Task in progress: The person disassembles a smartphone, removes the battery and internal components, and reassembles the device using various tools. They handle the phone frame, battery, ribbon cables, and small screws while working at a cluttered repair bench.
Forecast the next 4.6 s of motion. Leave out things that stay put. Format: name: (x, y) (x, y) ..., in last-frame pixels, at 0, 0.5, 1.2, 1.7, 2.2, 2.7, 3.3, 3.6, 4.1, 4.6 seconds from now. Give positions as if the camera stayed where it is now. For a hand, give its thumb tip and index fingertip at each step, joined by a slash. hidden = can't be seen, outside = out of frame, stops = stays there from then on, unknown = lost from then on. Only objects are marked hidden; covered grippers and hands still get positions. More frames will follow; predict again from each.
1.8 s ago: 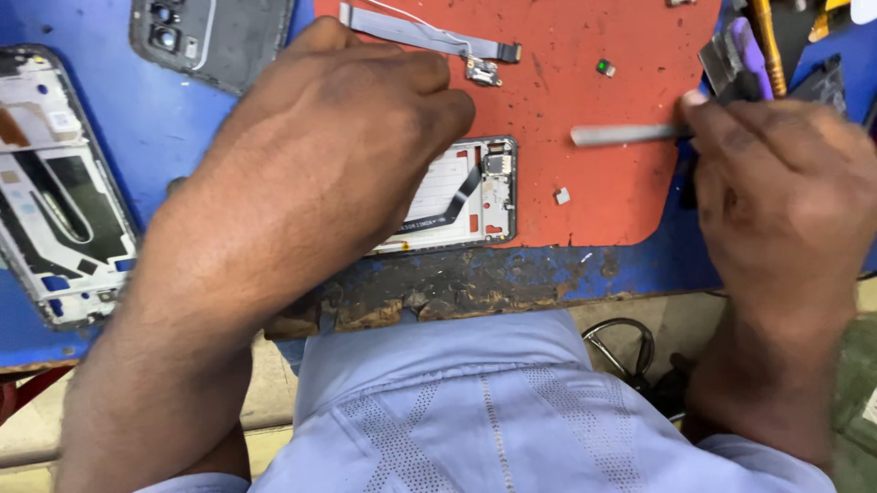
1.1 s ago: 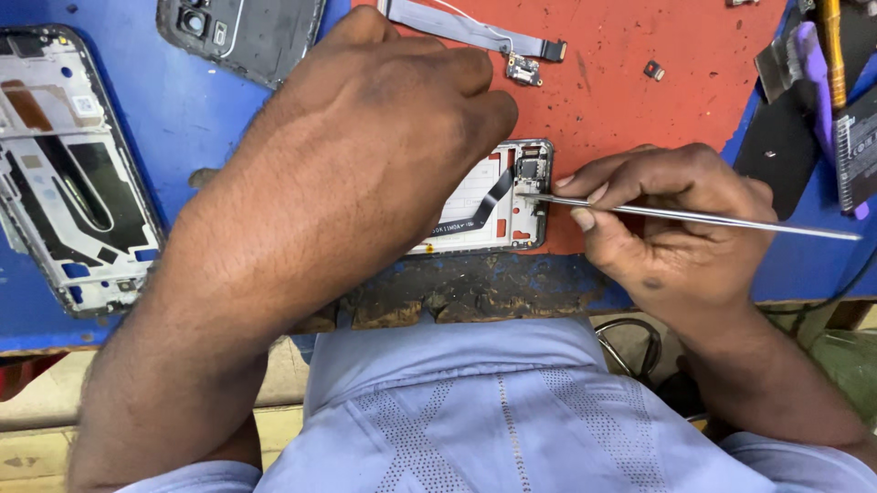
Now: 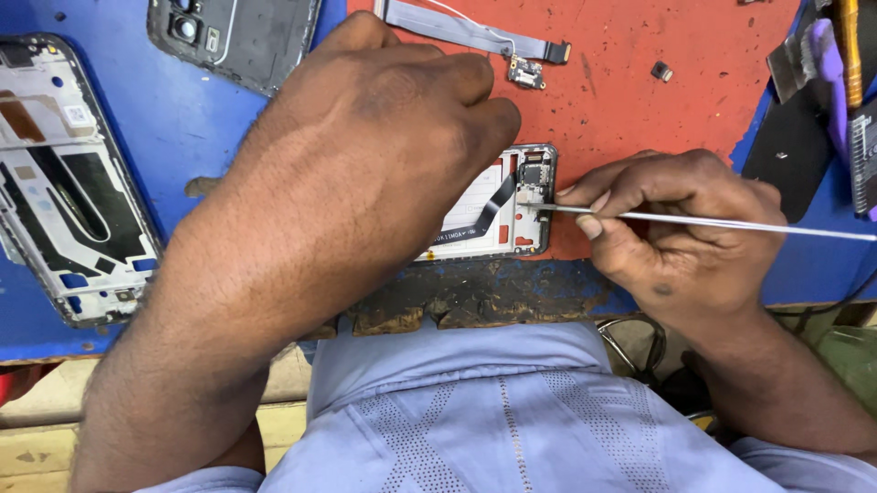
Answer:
silver metal tweezers: (702, 222) (699, 218) (700, 227) (697, 211) (699, 220) (691, 251) (699, 245) (679, 265) (628, 320) (674, 271)
right hand: (590, 203)/(621, 196) (589, 204)/(626, 197) (587, 208)/(615, 202) (585, 202)/(618, 196) (587, 205)/(616, 200) (574, 216)/(607, 214) (583, 212)/(627, 205) (574, 219)/(613, 212) (567, 231)/(588, 239) (564, 221)/(612, 212)

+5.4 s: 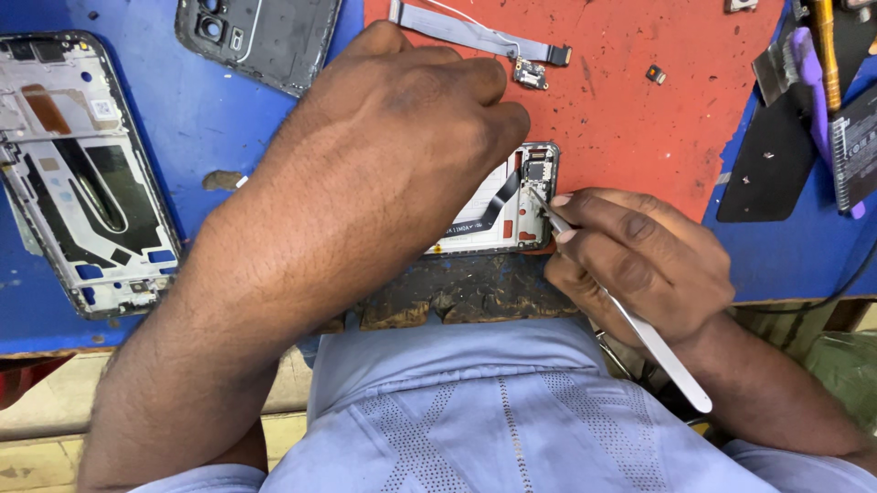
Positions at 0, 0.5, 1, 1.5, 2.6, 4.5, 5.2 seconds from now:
silver metal tweezers: (621, 304) (645, 293) (650, 291) (659, 278) (733, 232) (698, 164) (698, 164)
right hand: (546, 232)/(579, 235) (568, 225)/(590, 232) (572, 227)/(594, 227) (571, 215)/(591, 219) (654, 205)/(682, 195) (849, 196)/outside (677, 280)/(673, 219)

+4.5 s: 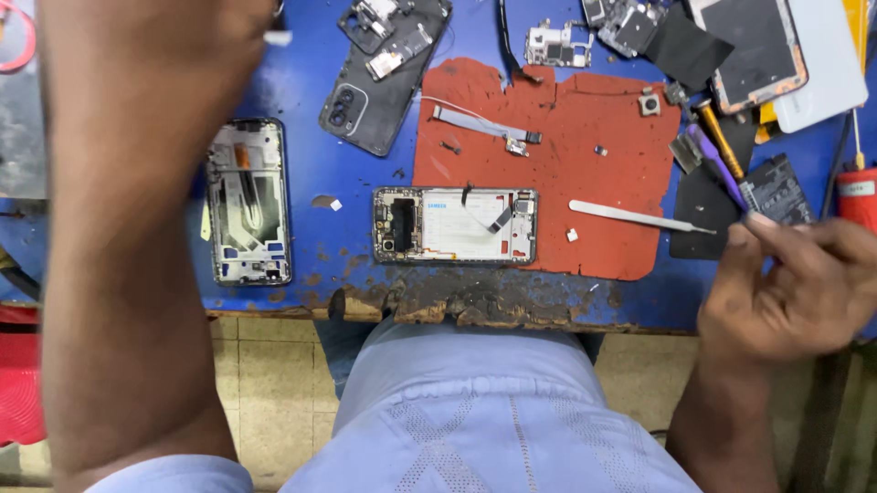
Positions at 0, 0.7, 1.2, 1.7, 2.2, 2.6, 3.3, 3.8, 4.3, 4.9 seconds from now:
black and yellow glue tube: hidden (585, 257) (607, 221) (555, 224) (559, 220) (570, 224) (589, 232) (574, 233) (576, 236) (569, 239)
small black glue cap: hidden (507, 268) hidden hidden hidden hidden (473, 213) (507, 217) (505, 219) (492, 218)
right hand: (737, 233)/(750, 227) (612, 275)/(609, 239) (640, 219)/(647, 208) (619, 232)/(595, 217) (622, 235)/(598, 218) (632, 236)/(608, 220) (593, 234)/(589, 205) (589, 231)/(586, 201) stops

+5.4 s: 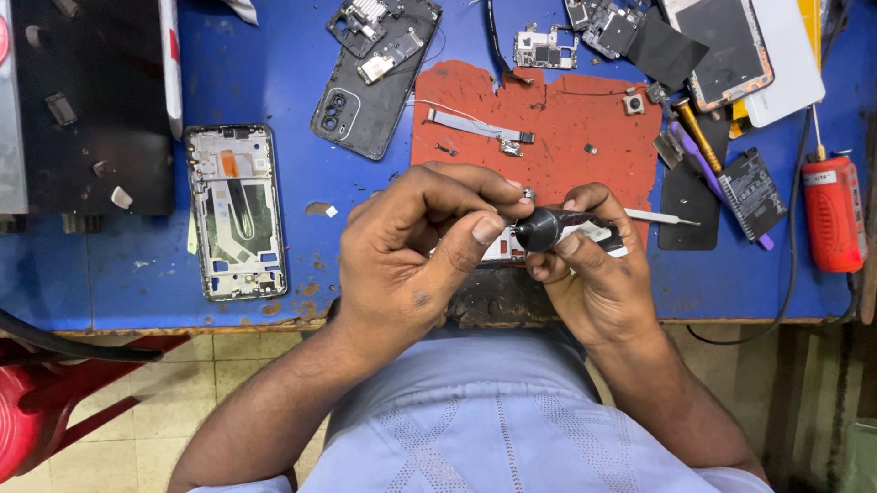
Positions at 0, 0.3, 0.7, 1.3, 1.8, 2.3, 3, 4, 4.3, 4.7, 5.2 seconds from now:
black and yellow glue tube: (566, 230) (566, 231) (565, 230) (567, 232) (560, 255) (403, 174) (238, 91) stops
small black glue cap: (492, 219) (492, 220) (488, 220) (479, 221) (475, 269) hidden hidden hidden hidden hidden hidden
tiny grey square component: hidden hidden hidden hidden hidden (559, 239) (575, 241) (567, 238) (514, 240) stops
left hand: (488, 221)/(488, 215) (488, 221)/(484, 218) (483, 221)/(484, 215) (485, 219)/(481, 208) (541, 304)/(540, 223) (289, 76)/(314, 59) (389, 206)/(396, 159) (490, 300)/(492, 289) (484, 301)/(484, 286) stops
right hand: (574, 236)/(573, 209) (574, 236)/(572, 209) (573, 236)/(573, 209) (573, 240)/(578, 217) (581, 256)/(561, 213) (592, 227)/(598, 217) (584, 241)/(585, 233) (580, 237)/(583, 222) (530, 249)/(526, 231) (529, 248)/(515, 226) (538, 248)/(526, 227)

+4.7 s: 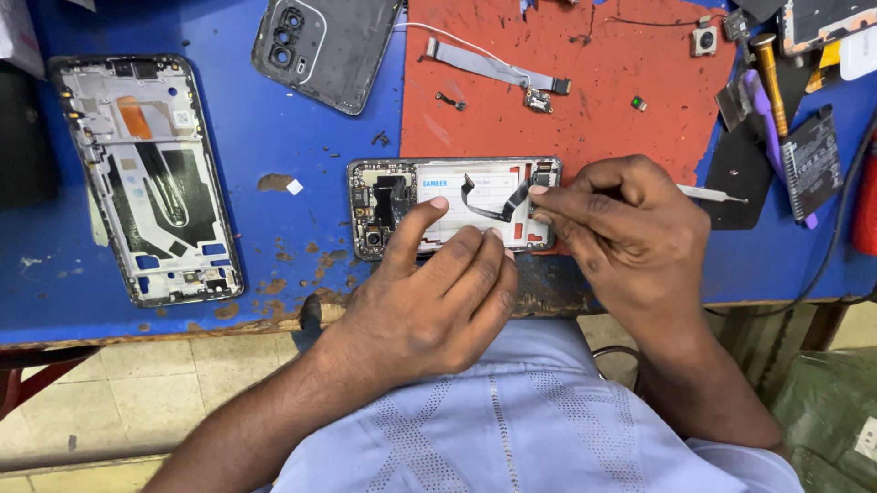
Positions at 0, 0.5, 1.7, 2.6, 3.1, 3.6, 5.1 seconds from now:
left hand: (499, 279)/(498, 263) (497, 276)/(497, 260) (495, 276)/(497, 255) (374, 274)/(396, 263) (364, 244)/(380, 224) (353, 248)/(369, 221) (484, 48)/outside
right hand: (555, 212)/(543, 186) (567, 214)/(558, 189) (560, 227)/(544, 193) (596, 202)/(608, 201) (655, 72)/(656, 46) outside outside

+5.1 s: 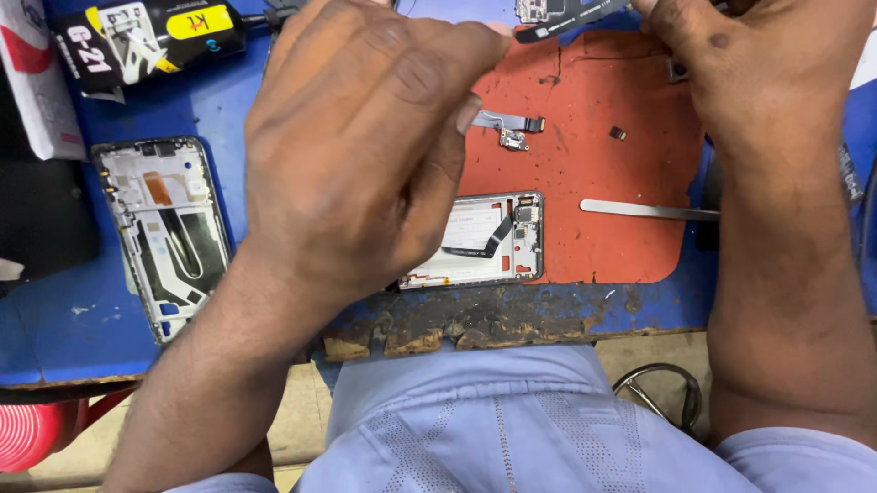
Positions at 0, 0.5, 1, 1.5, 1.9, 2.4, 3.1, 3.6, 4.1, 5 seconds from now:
open phone chassis with white battery bay: (455, 242) (455, 242) (455, 242) (455, 242) (455, 242) (455, 242) (455, 242) (455, 242) (436, 230) (459, 251)
long black flex cable: (582, 16) (592, 5) (561, 25) stops
small circuit board with white antenna wire: (513, 140) (513, 140) (513, 140) (506, 134) (645, 46) (621, 205) (558, 240) (596, 236) (638, 214) (557, 216)
left hand: (411, 123)/(464, 63) (350, 104)/(405, 30) (270, 40)/(303, 4) (350, 100)/(392, 30) (393, 115)/(430, 71) (593, 249)/(576, 227) (525, 241)/(536, 230) (480, 224)/(473, 185) (453, 303)/(468, 197) (490, 299)/(467, 219)
right hand: outside/(667, 16) outside/(666, 7) (592, 46)/(609, 40) (513, 140)/(528, 123) (678, 34)/(660, 40) (644, 185)/(690, 157) (567, 289)/(610, 257) (616, 233)/(650, 222) (651, 215)/(677, 209) (577, 233)/(575, 220)

